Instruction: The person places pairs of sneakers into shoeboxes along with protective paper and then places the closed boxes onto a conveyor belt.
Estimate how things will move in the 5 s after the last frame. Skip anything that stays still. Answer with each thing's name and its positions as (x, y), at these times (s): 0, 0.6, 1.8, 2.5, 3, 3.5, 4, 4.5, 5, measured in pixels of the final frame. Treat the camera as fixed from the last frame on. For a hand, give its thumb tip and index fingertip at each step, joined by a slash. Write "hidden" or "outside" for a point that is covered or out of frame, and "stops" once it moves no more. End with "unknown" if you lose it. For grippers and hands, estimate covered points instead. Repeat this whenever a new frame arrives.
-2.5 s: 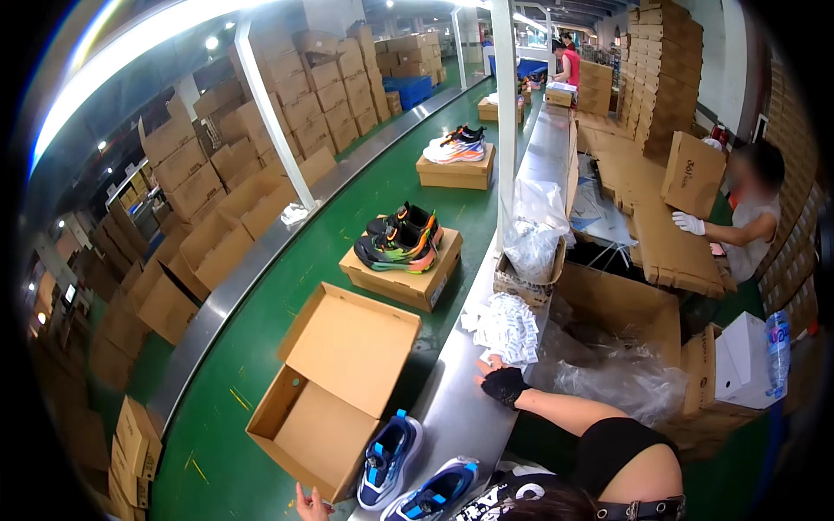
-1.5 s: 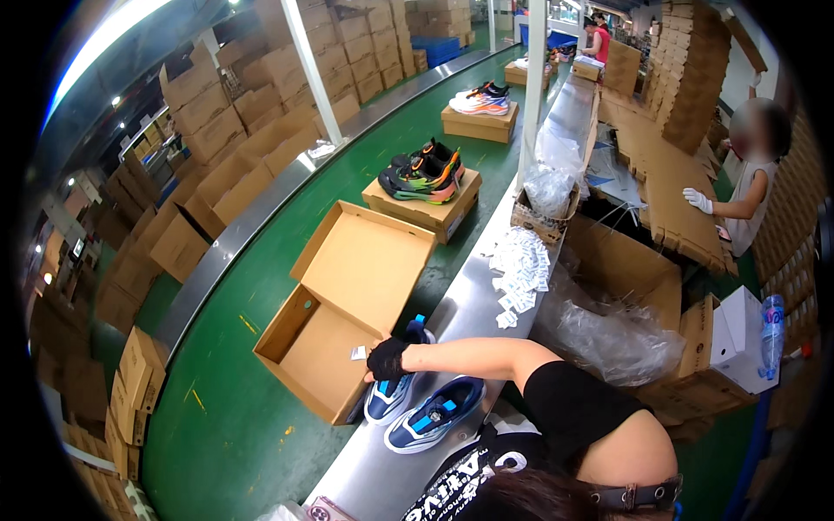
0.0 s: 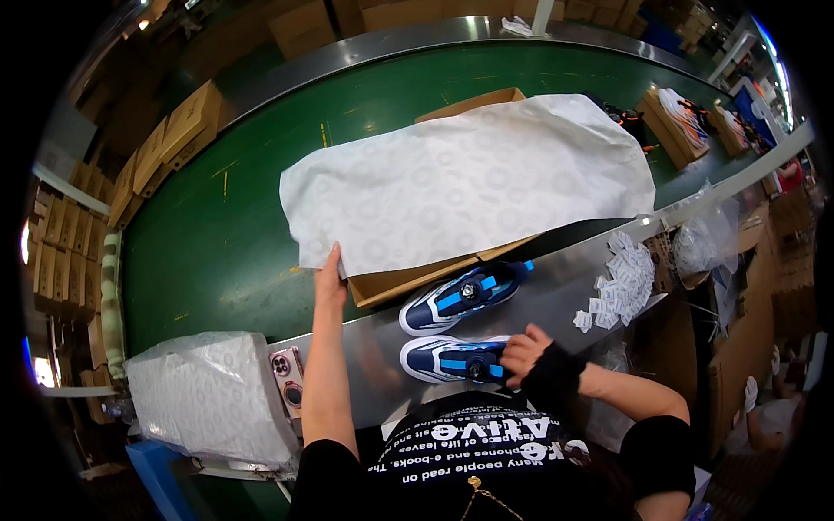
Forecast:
brown cardboard shoebox: (424, 267) (424, 267) (424, 267) (424, 267) (416, 190) (418, 207) (415, 208) (405, 217) (390, 211)
blue and white sneaker: (459, 361) (397, 205) hidden hidden hidden hidden hidden hidden hidden
blue and white sneaker: (463, 297) (463, 297) (439, 281) (380, 218) (375, 214) (373, 181) (349, 196) hidden hidden
white patterned wrapping paper sheet: (463, 182) (454, 182) (407, 195) (407, 195) (407, 195) (407, 195) (407, 195) hidden hidden
left hand: (333, 245)/(332, 240) (332, 258)/(325, 251) (433, 318)/(408, 287) (376, 212)/(381, 227) (378, 219)/(390, 232) (387, 238)/(378, 226) (377, 234)/(378, 231) (320, 259)/(333, 256) (329, 240)/(353, 239)
right hand: (512, 379)/(508, 364) (405, 246)/(412, 245) (479, 295)/(478, 267) (490, 292)/(487, 278) (470, 243)/(472, 227) (478, 261)/(474, 252) (473, 268)/(473, 256) (477, 259)/(456, 238) (461, 239)/(420, 209)

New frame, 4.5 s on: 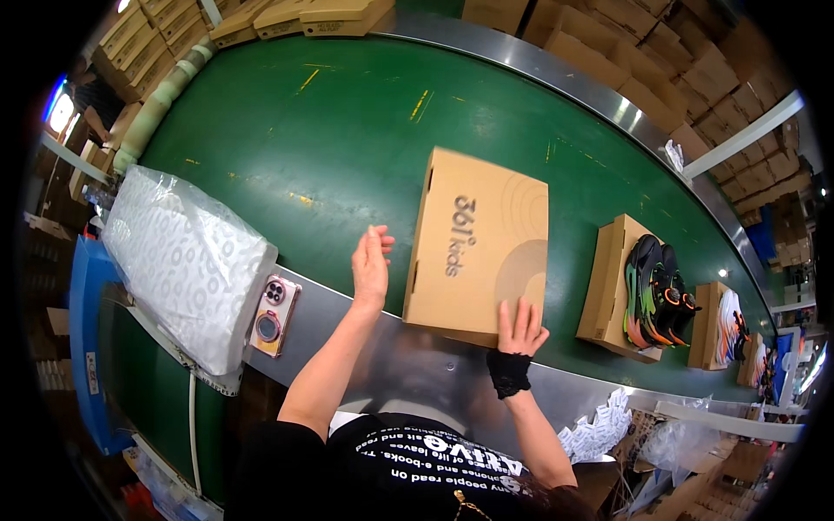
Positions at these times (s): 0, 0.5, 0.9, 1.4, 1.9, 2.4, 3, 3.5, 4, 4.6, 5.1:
brown cardboard shoebox: (478, 247) (474, 239) (275, 236) (150, 390) hidden hidden hidden hidden hidden hidden hidden
brown cardboard shoebox: (619, 289) (619, 289) (619, 289) (619, 289) (619, 289) (619, 289) (619, 289) (610, 297) (572, 300) (556, 265) (525, 247)
black, green and orange sneaker: (645, 293) (645, 293) (645, 293) (645, 293) (645, 293) (603, 297) (419, 383) (417, 393) stops
black, green and orange sneaker: (674, 293) (674, 293) (674, 293) (674, 293) (674, 293) (632, 277) (438, 346) (454, 348) stops
left hand: (382, 234)/(393, 237) (406, 227)/(423, 236) (181, 298)/(213, 278) (148, 360)/(163, 362) (286, 281)/(285, 270) (297, 304)/(297, 296) (474, 344)/(459, 339) (522, 336)/(536, 298) (479, 295)/(477, 277) (423, 244)/(414, 246) (379, 263)/(383, 268)
right hand: (511, 331)/(510, 305) (520, 316)/(511, 269) (475, 340)/(487, 306) (454, 363)/(473, 330) (613, 327)/(632, 319) (629, 328)/(642, 311) (472, 393)/(478, 374) (560, 345)/(601, 315) (533, 360)/(579, 332) (615, 371)/(629, 353) (540, 432)/(553, 426)

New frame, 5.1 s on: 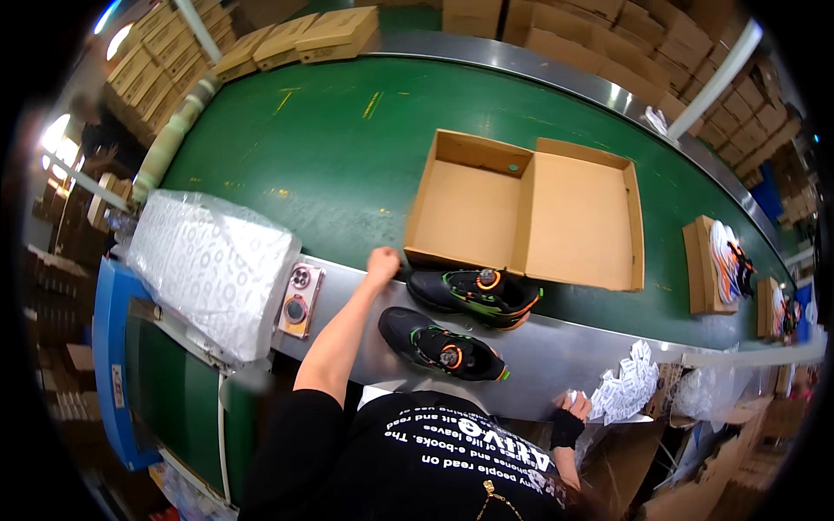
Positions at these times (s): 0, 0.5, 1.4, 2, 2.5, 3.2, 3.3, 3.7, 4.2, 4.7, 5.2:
brown cardboard shoebox: (524, 215) (524, 215) (526, 239) (543, 237) (518, 224) (518, 224) (518, 224) (518, 224) (518, 224) (467, 214) (462, 206)
black, green and orange sneaker: (440, 346) (440, 346) (440, 346) (440, 346) (440, 346) (440, 346) (438, 360) (421, 357) (456, 225) hidden hidden
black, green and orange sneaker: (474, 294) (488, 316) (468, 324) stops
small white desiccant packet: (571, 397) (573, 253) (477, 223) hidden hidden hidden hidden hidden hidden hidden hidden
white patterned wrapping paper sheet: hidden hidden (197, 268) (348, 215) (534, 262) (530, 245) (531, 245) (509, 233) (509, 211) (478, 190) (460, 185)
left hand: (395, 246)/(400, 252) (452, 308)/(443, 289) (243, 276)/(239, 271) (445, 182)/(446, 188) (444, 235)/(440, 197) (360, 198)/(353, 205) (362, 192)/(353, 201) (352, 187)/(346, 197) (351, 154)/(353, 163) (438, 259)/(437, 239) (441, 317)/(447, 281)
right hand: (569, 399)/(581, 391) (566, 265)/(583, 244) (452, 290)/(466, 286) (454, 264)/(469, 236) (680, 326)/(684, 324) (492, 388)/(501, 379) (463, 400)/(471, 395) (460, 371)/(465, 372) (446, 232)/(461, 232) (507, 276)/(526, 269) (534, 325)/(522, 329)

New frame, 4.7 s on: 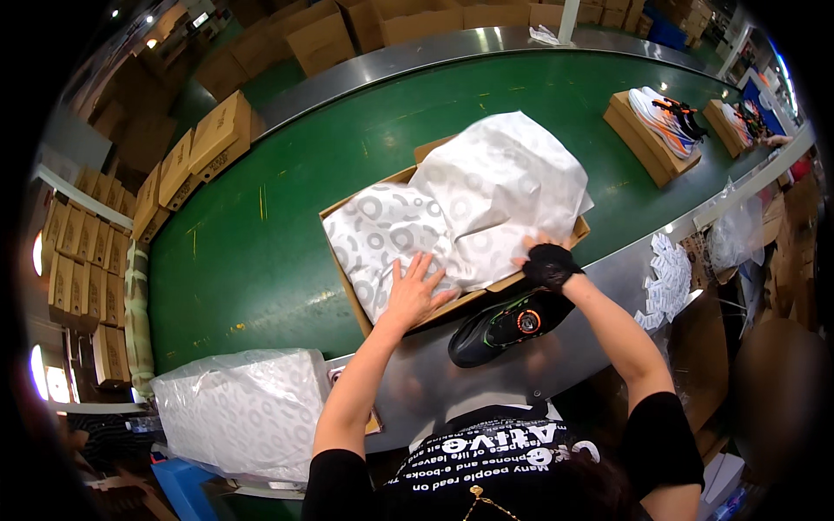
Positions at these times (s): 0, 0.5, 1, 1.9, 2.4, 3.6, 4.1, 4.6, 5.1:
brown cardboard shoebox: (450, 234) (445, 234) (445, 234) (445, 234) (437, 241) (378, 249) (366, 270) (233, 409) outside
black, green and orange sneaker: (511, 326) (512, 320) (392, 268) (402, 250) (392, 281) hidden hidden hidden hidden
white patterned wrapping paper sheet: (456, 215) (441, 224) (441, 224) (441, 224) (441, 224) hidden hidden hidden hidden
left hand: (448, 288)/(434, 271) (487, 338)/(471, 304) (399, 296)/(384, 279) (410, 274)/(392, 259) (403, 348)/(374, 316) (327, 310)/(354, 301) (339, 287)/(366, 284) (226, 456)/(241, 420) outside
right hand: (515, 262)/(526, 244) (562, 286)/(554, 295) (509, 326)/(497, 295) (518, 323)/(528, 289) (512, 254)/(522, 233) (454, 302)/(438, 280) (438, 292)/(408, 274) (441, 301)/(426, 272) (471, 315)/(465, 292)

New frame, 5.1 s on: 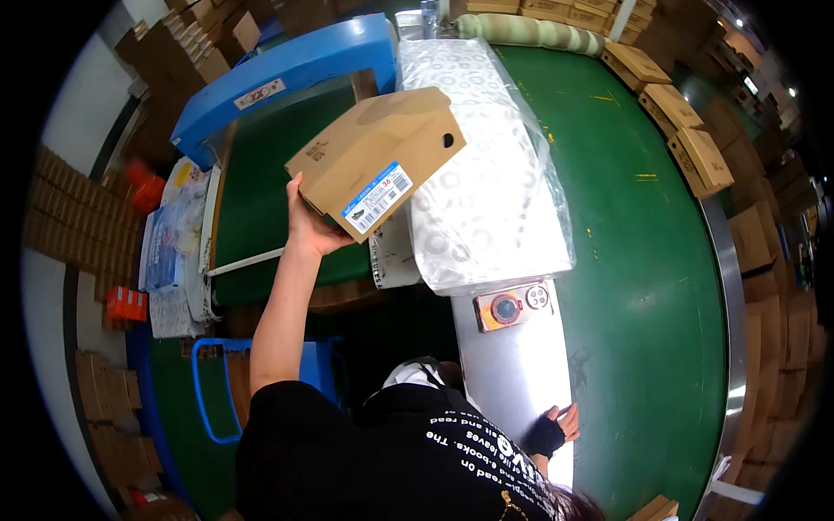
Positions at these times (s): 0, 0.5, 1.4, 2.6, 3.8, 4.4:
brown cardboard shoebox: (375, 159) (312, 175) (321, 137) hidden hidden hidden
white, orange and black sneaker: outside outside outside outside outside (592, 501)
white, orange and black sneaker: outside outside outside outside outside (621, 516)
left hand: (303, 171)/(345, 176) (321, 196)/(338, 221) (571, 412)/(569, 406) (543, 456)/(550, 447) (556, 469)/(559, 465) (638, 475)/(641, 465)
right hand: (556, 410)/(575, 406) (555, 411)/(575, 407) (540, 503)/(552, 503) (527, 516)/(531, 513) outside outside

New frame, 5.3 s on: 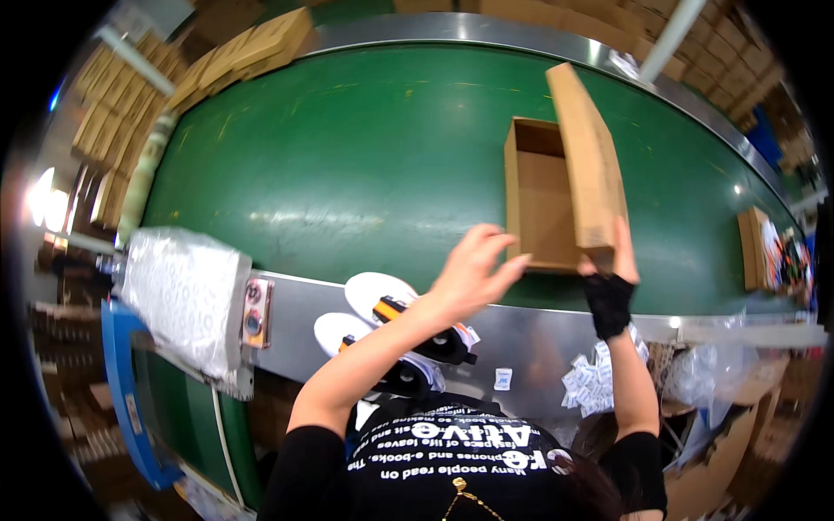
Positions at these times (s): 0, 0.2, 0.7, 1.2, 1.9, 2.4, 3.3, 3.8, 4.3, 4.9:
brown cardboard shoebox: (567, 182) (539, 194) (497, 209) (435, 215) (386, 181) (415, 183) (380, 177) (380, 177) (380, 177) (368, 178)
white, orange and black sneaker: (371, 354) (371, 354) (371, 354) (371, 354) (371, 354) (371, 354) (371, 354) (368, 358) (355, 187) hidden
small white desiccant packet: hidden (513, 233) (471, 227) (471, 227) (471, 227) (471, 227) hidden hidden hidden hidden
white patterned wrapping paper sheet: hidden hidden hidden (191, 290) (166, 279) (200, 249) (417, 196) (442, 189) (386, 176) (400, 178)
left hand: (518, 264)/(509, 242) (509, 259)/(506, 235) (351, 274)/(346, 268) (219, 306)/(211, 302) (129, 272)/(138, 270) (199, 182)/(214, 193) (277, 206)/(260, 206) (295, 228)/(306, 229) (237, 206)/(243, 199) (363, 221)/(353, 200)
right hand: (596, 260)/(622, 225) (668, 268)/(664, 250) (517, 297)/(520, 271) (407, 275)/(405, 258) (362, 228)/(369, 212) (362, 276)/(359, 246) (633, 251)/(661, 260) (404, 386)/(411, 387) (350, 212)/(361, 212) (446, 258)/(454, 243)

